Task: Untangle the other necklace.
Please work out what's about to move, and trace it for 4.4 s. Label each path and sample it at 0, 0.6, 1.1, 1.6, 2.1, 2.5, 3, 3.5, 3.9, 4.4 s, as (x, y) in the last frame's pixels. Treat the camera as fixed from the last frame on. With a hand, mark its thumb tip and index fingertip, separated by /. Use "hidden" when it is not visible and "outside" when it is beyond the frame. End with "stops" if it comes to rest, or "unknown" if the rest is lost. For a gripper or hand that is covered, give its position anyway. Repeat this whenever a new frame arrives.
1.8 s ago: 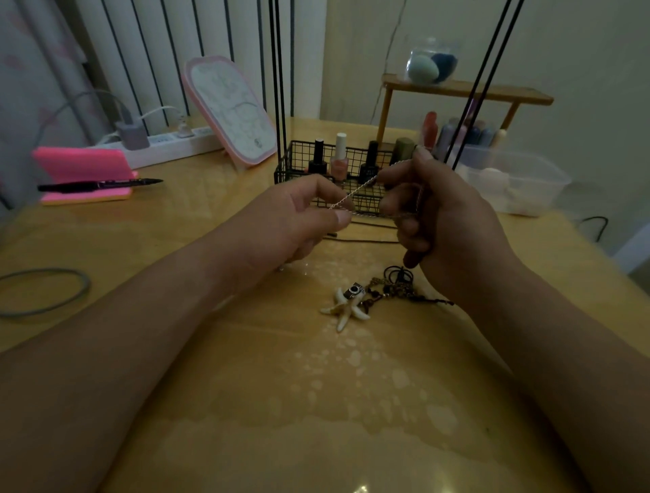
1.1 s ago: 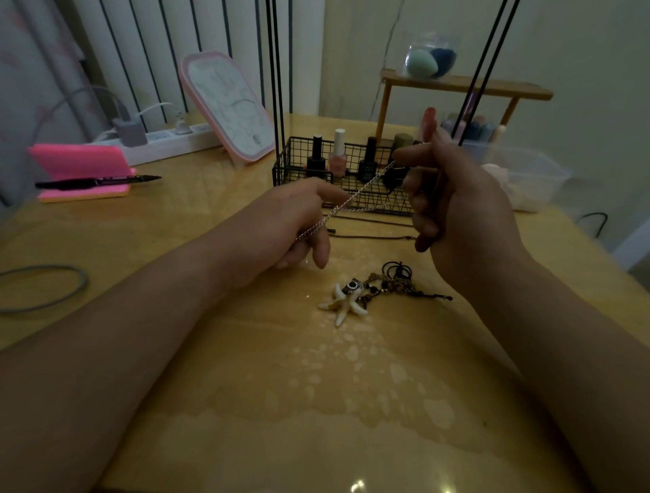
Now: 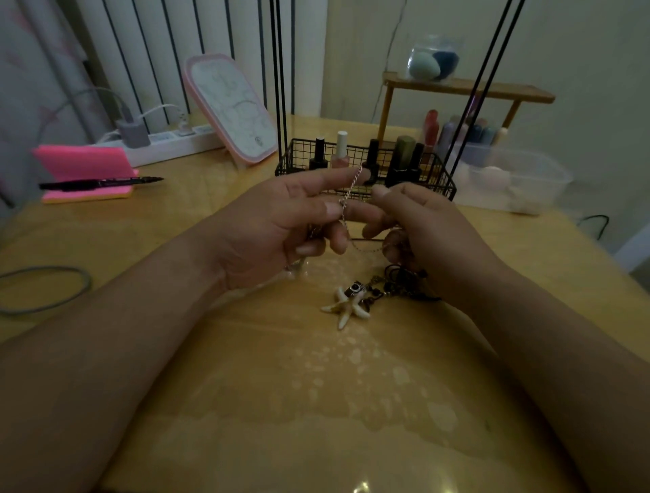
silver chain necklace with brown oval pendant: (345, 208) (348, 221) (350, 221) (356, 227) (360, 229) (359, 229) (332, 221) (349, 218) (355, 215) (354, 231)
left hand: (336, 212)/(364, 178) (345, 219)/(361, 174) (343, 222)/(362, 177) (343, 221)/(339, 223) (353, 230)/(359, 221) (341, 223)/(340, 227) (310, 187)/(316, 193) (320, 198)/(321, 205) (305, 190)/(304, 199) (349, 224)/(354, 220)
right hand: (378, 186)/(370, 209) (349, 223)/(355, 215) (353, 222)/(358, 218) (353, 218)/(360, 214) (367, 219)/(370, 211) (368, 212)/(368, 209) (354, 219)/(342, 214) (382, 189)/(367, 202) (413, 181)/(413, 192) (362, 213)/(364, 208)

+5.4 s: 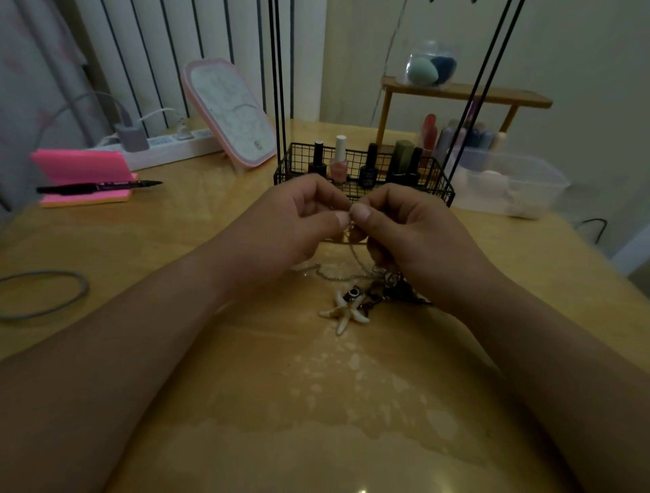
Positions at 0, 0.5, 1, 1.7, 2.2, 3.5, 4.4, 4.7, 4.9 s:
left hand: (341, 216)/(345, 210) (333, 203)/(334, 219) (338, 222)/(342, 217) (335, 218)/(342, 220) (332, 196)/(333, 210) (347, 228)/(356, 214) (340, 221)/(342, 225) stops
right hand: (360, 213)/(355, 223) (354, 223)/(352, 218) (362, 213)/(357, 221) (364, 211)/(361, 217) (349, 226)/(346, 225) (356, 221)/(347, 233) (355, 226)/(353, 224) (362, 224)/(356, 230) (350, 229)/(352, 234)

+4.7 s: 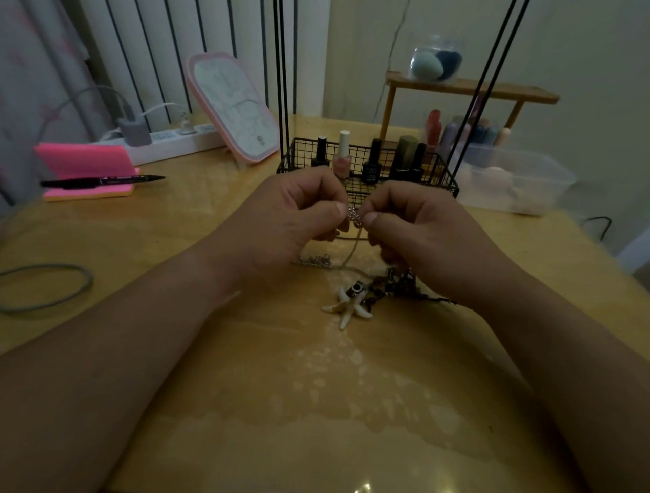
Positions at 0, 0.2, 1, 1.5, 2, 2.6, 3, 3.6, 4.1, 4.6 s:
silver chain necklace with brown oval pendant: (355, 239) (349, 241) (350, 241) (361, 242) (347, 238) (365, 214) (354, 205) (385, 87) (368, 124) (361, 207)
left hand: (340, 213)/(344, 219) (342, 216)/(345, 223) (339, 218)/(337, 215) (360, 221)/(351, 214) (340, 207)/(343, 214) (311, 176)/(337, 161) (302, 168)/(319, 151) (278, 10)/(279, 47) (260, 80)/(250, 134) (257, 161)/(259, 175)
right hand: (365, 219)/(360, 225) (353, 224)/(355, 229) (359, 215)/(361, 220) (368, 201)/(359, 218) (368, 204)/(360, 224) (426, 166)/(414, 170) (419, 170)/(398, 157) (487, 83)/(459, 83) (532, 106)/(499, 102) (482, 195)/(463, 189)

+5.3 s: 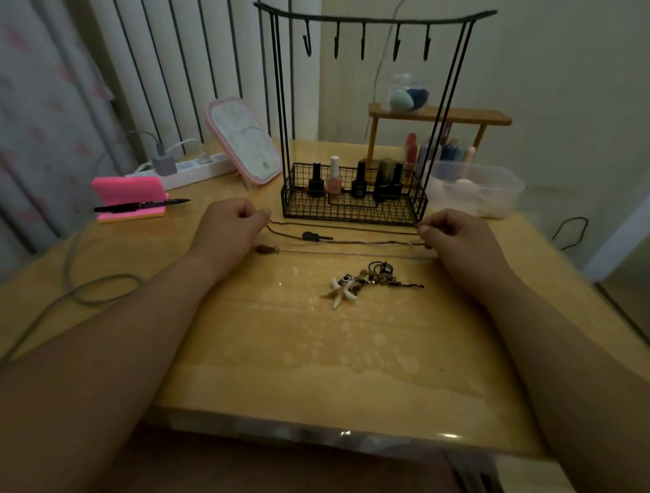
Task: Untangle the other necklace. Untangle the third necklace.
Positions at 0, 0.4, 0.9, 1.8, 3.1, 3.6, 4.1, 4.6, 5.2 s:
gold chain with white starfish pendant: (340, 291) (340, 291) (350, 284) (308, 220) (285, 261) (287, 264) (272, 261) (274, 265) (276, 266)
black cord with metal charms: (380, 275) (380, 275) (368, 279) (369, 281) (333, 268) (339, 264) (340, 239) (345, 244) (344, 257)
left hand: (269, 208)/(262, 227) (266, 222)/(267, 220) (365, 294)/(352, 280) (297, 207)/(307, 205) (327, 222)/(310, 232) (329, 205)/(327, 233) (328, 221)/(322, 220) (335, 228)/(335, 236) (332, 230)/(331, 240)
right hand: (422, 225)/(416, 226) (423, 233)/(420, 234) (374, 267)/(376, 266) (359, 234)/(350, 245) (349, 229)/(354, 236) (329, 244)/(335, 242) (364, 208)/(358, 220) (379, 198)/(386, 217) (346, 244)/(341, 234)

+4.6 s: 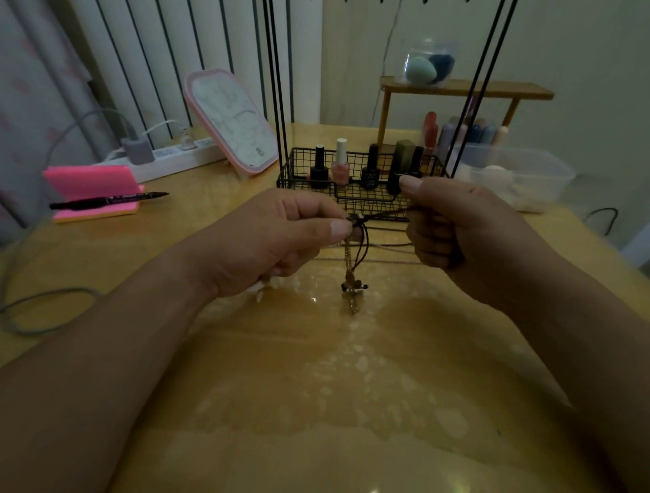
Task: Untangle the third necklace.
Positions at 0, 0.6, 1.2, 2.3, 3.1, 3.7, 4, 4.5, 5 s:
gold chain with white starfish pendant: (264, 285) (267, 285) (276, 286) (294, 296) stops
black cord with metal charms: (357, 249) (356, 267) (382, 272) (365, 251) (361, 239) (357, 248) (360, 245) (351, 243) (364, 220)
left hand: (347, 231)/(347, 241) (343, 234)/(342, 248) (336, 240)/(344, 234) (343, 228)/(349, 234) (349, 231)/(352, 227) (359, 242)/(355, 235) (354, 233)/(352, 227) (340, 216)/(336, 217) (340, 223)/(341, 229)
right hand: (406, 190)/(415, 216) (362, 252)/(354, 239) (367, 261)/(356, 248) (365, 241)/(363, 235) (374, 241)/(372, 240) (368, 230)/(363, 238) (373, 226)/(364, 240) (371, 242)/(365, 233) (388, 211)/(375, 229)

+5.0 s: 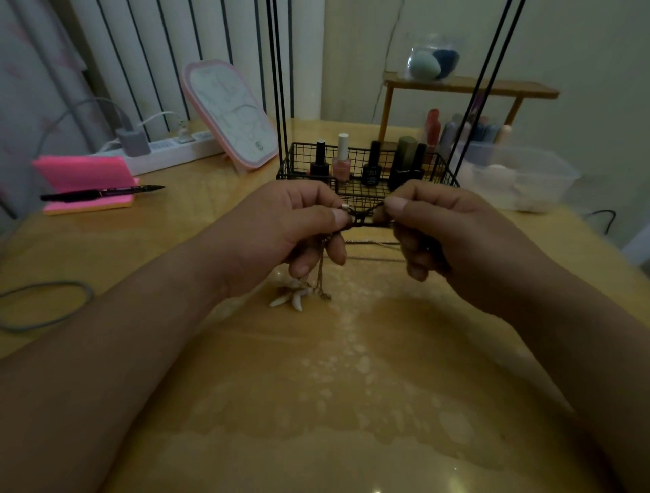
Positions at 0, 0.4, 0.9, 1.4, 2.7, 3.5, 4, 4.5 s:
gold chain with white starfish pendant: (292, 294) (294, 294) (295, 294) (295, 295) (291, 289) (279, 262) (294, 246) (269, 271)
black cord with metal charms: (368, 217) (369, 211) (348, 223) (366, 236) (358, 258) (352, 298) (374, 317) (374, 317)
left hand: (342, 219)/(343, 225) (343, 221)/(342, 227) (352, 222)/(355, 224) (359, 224)/(350, 223) (325, 221)/(359, 207) (289, 166)/(307, 156) (303, 149)/(323, 144) (348, 213)/(344, 219)
right hand: (393, 208)/(379, 227) (415, 174)/(409, 204) (369, 244)/(364, 220) (379, 216)/(383, 220) (380, 244)/(357, 223) (370, 335)/(421, 346) (336, 266)/(332, 260) (352, 229)/(353, 244)

